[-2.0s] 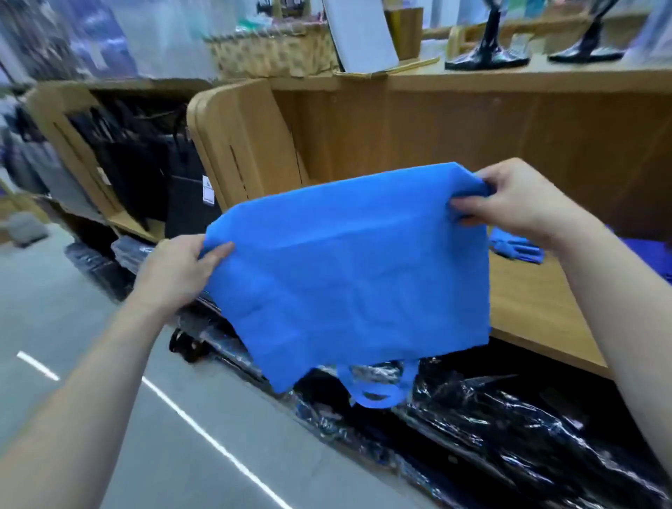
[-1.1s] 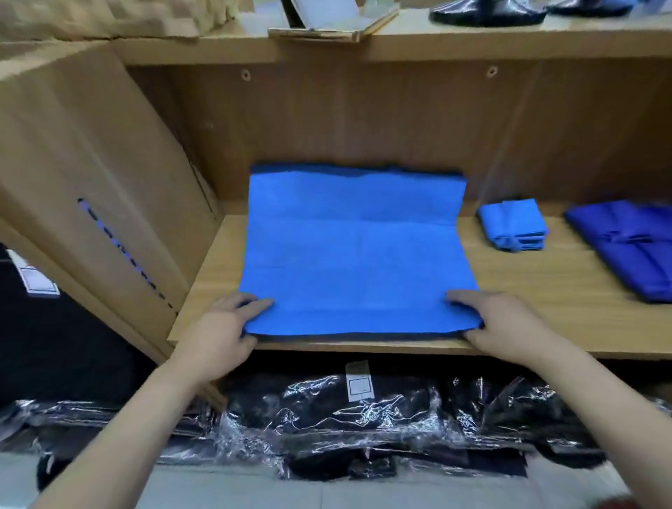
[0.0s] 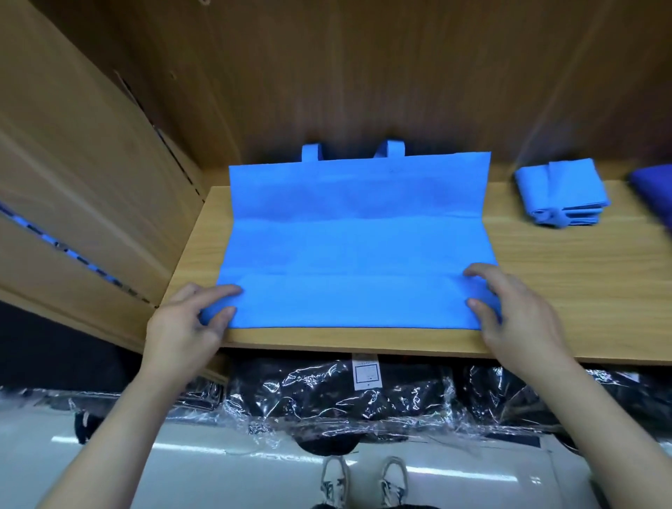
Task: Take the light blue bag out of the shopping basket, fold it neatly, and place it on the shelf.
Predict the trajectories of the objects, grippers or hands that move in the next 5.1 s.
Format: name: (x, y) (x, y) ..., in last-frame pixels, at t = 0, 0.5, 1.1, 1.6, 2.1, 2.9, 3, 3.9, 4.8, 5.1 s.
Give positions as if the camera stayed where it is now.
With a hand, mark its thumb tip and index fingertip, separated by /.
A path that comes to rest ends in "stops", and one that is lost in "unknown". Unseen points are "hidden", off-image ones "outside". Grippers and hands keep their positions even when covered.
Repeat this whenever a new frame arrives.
light blue tote bag: (359, 245) (344, 249) (329, 263) (339, 275) (339, 275) (340, 287) (339, 288) (360, 294) (337, 306) (347, 320)
left hand: (231, 311)/(239, 288) (209, 332)/(257, 288) (217, 336)/(232, 313) (231, 285)/(212, 295) (231, 285)/(202, 301) (221, 319)/(226, 306) (222, 297)/(219, 284) (276, 305)/(271, 274) (308, 345)/(317, 319) (280, 355)/(321, 314)
right hand: (470, 301)/(463, 277) (399, 330)/(395, 296) (446, 346)/(441, 327) (471, 294)/(492, 284) (473, 284)/(504, 265) (461, 355)/(451, 320) (473, 318)/(468, 312) (468, 275)/(502, 280) (352, 317)/(347, 276) (399, 323)/(353, 302)

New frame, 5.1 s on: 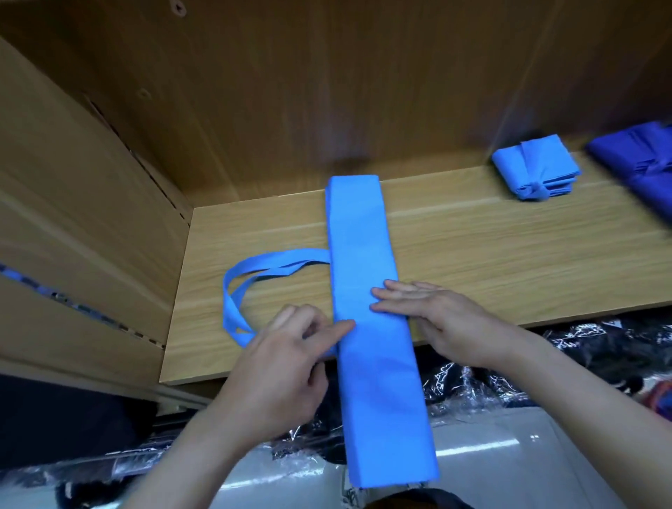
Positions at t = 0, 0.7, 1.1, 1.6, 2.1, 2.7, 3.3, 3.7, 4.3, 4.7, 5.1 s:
light blue tote bag: (372, 320) (356, 257) (348, 275) (342, 288) (346, 303) (374, 308) (376, 293) (361, 285) (352, 292) (361, 304) (377, 319)
left hand: (314, 368)/(347, 319) (354, 288)/(335, 306) (346, 303)/(314, 254) (344, 329)/(331, 276) (331, 273)/(304, 248) (354, 268)/(358, 215) (357, 336)/(361, 301) (349, 290)/(335, 297) (353, 308)/(335, 236) (364, 284)/(366, 266) (384, 298)/(374, 269)
right hand: (421, 314)/(371, 301) (382, 286)/(403, 240) (371, 281)/(380, 256) (355, 274)/(370, 257) (359, 295)/(362, 264) (357, 260)/(356, 238) (376, 254)/(390, 234) (370, 253)/(349, 250) (354, 263)/(364, 264) (400, 248)/(381, 230) (379, 242)/(404, 281)

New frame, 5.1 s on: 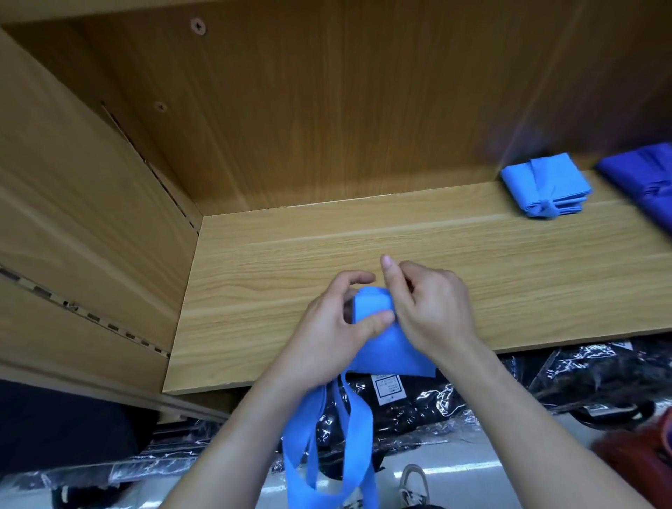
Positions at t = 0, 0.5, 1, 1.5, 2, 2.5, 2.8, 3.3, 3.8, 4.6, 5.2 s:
light blue tote bag: (383, 336) (394, 316) (431, 292) (435, 299) (432, 289) (441, 303) (448, 299) (425, 305) (401, 285) (378, 283) (394, 282)
left hand: (391, 315)/(382, 285) (365, 319)/(367, 321) (314, 307)/(309, 307) (268, 308)/(285, 247) (349, 287)/(353, 298) (343, 317)/(369, 314) (339, 341)/(315, 339) (319, 302)/(355, 231) (343, 286)/(341, 257) (366, 297)/(362, 276) (358, 308)/(337, 237)
right hand: (387, 258)/(411, 298) (375, 316)/(402, 293) (424, 295)/(438, 274) (421, 284)/(436, 271) (415, 283)/(429, 264) (424, 289)/(425, 276) (428, 280)/(433, 272) (413, 281)/(402, 281) (393, 285)/(392, 267) (377, 302)/(372, 242) (394, 299)/(400, 249)

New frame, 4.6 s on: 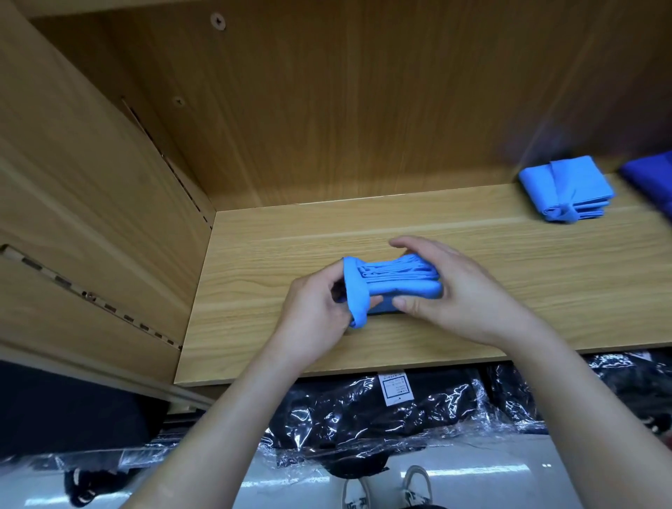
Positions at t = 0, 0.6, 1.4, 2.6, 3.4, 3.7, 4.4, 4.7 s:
light blue tote bag: (391, 284) (407, 284) (387, 303) (361, 298) (355, 298) (359, 273) (369, 268) (373, 261)
left hand: (378, 298)/(374, 277) (371, 309)/(351, 236) (372, 298)/(369, 271) (352, 285)/(346, 287) (340, 274)/(345, 279) (362, 281)/(362, 240) (355, 296)/(337, 296) (381, 302)/(361, 303)
right hand: (389, 303)/(386, 243) (407, 301)/(414, 251) (380, 294)/(371, 259) (386, 317)/(366, 299) (389, 305)/(357, 280) (367, 284)/(360, 267) (388, 256)/(393, 246) (389, 253)/(396, 236)

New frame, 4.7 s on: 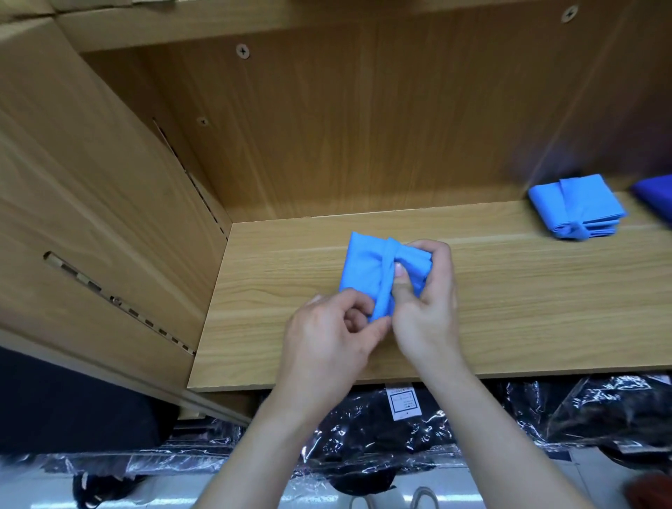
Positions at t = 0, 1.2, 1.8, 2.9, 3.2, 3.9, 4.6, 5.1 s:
light blue tote bag: (382, 274) (399, 296) (399, 292) (525, 219) (508, 220) (513, 209) (513, 216) (513, 216)
left hand: (390, 314)/(370, 314) (378, 261)/(382, 258) (388, 240)/(375, 220) (506, 233)/(514, 237) (486, 220)/(478, 251) (517, 229)/(504, 220) (563, 268)/(570, 262) outside
right hand: (399, 266)/(405, 250) (409, 274)/(399, 263) (426, 285)/(422, 266) (550, 228)/(544, 236) (582, 219)/(596, 183) (571, 228)/(593, 198) (668, 295)/(659, 272) outside

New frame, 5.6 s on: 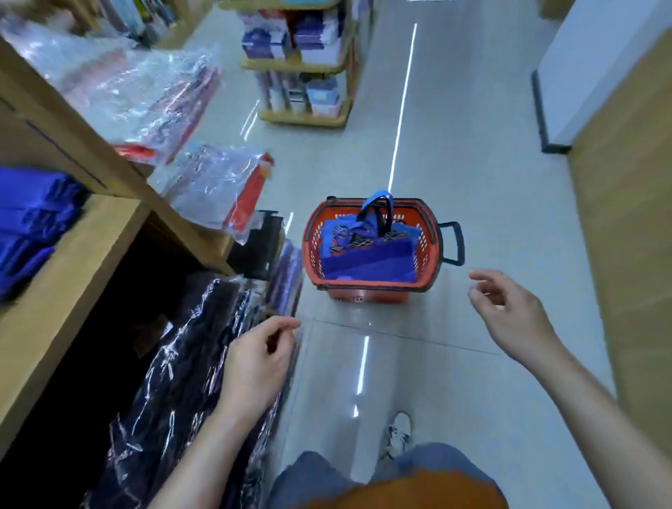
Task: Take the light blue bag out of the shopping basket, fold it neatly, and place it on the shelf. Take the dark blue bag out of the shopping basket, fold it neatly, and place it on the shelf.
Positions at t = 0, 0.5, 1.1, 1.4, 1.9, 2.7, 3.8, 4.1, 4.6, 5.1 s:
dark blue tote bag: (368, 262) (368, 262) (376, 258) (378, 263) (388, 209) (362, 130) (215, 294) outside hidden outside
left hand: (289, 333)/(304, 329) (350, 233)/(356, 231) (360, 256)/(364, 249) (360, 254)/(361, 247) (366, 191)/(372, 187) (350, 128)/(362, 132) (74, 499)/outside unknown
right hand: (470, 293)/(465, 280) (435, 228)/(439, 217) (396, 245)/(394, 232) (398, 244)/(397, 245) (407, 208)/(405, 201) (399, 82)/(394, 90) (242, 147)/(252, 152) (16, 252)/(58, 254) unknown

